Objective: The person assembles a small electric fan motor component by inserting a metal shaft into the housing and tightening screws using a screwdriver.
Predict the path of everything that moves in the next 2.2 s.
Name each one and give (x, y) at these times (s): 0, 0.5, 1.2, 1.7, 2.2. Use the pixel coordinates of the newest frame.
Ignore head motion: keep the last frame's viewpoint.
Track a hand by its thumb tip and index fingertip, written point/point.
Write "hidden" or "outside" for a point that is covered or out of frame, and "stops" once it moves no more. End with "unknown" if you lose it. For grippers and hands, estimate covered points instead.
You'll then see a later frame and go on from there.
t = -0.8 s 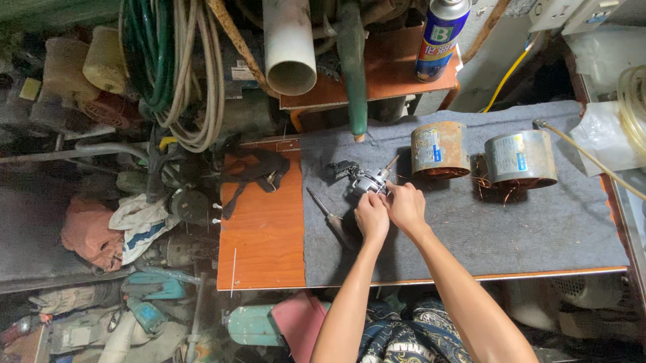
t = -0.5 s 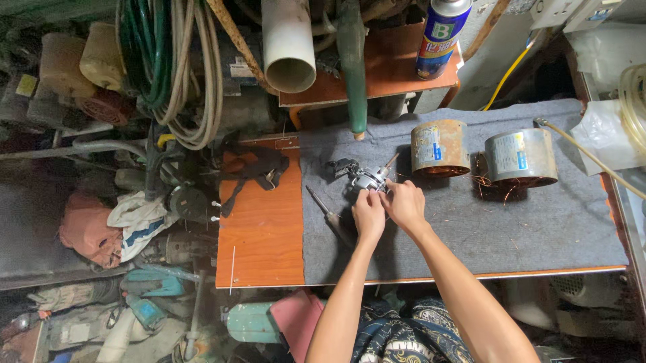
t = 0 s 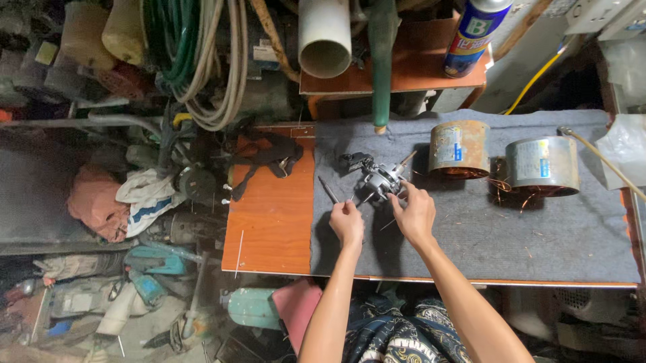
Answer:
small silver fan motor with shaft: (384, 182) (382, 181) (383, 181) (356, 192) (334, 177)
left hand: (347, 199)/(349, 204) (366, 191)/(364, 193) (373, 185)/(375, 194) (349, 188)/(354, 190) (350, 185)/(329, 173)
right hand: (389, 196)/(401, 182) (388, 193)/(402, 182) (389, 194)/(397, 186) (362, 205)/(368, 194) (372, 196)/(376, 185)

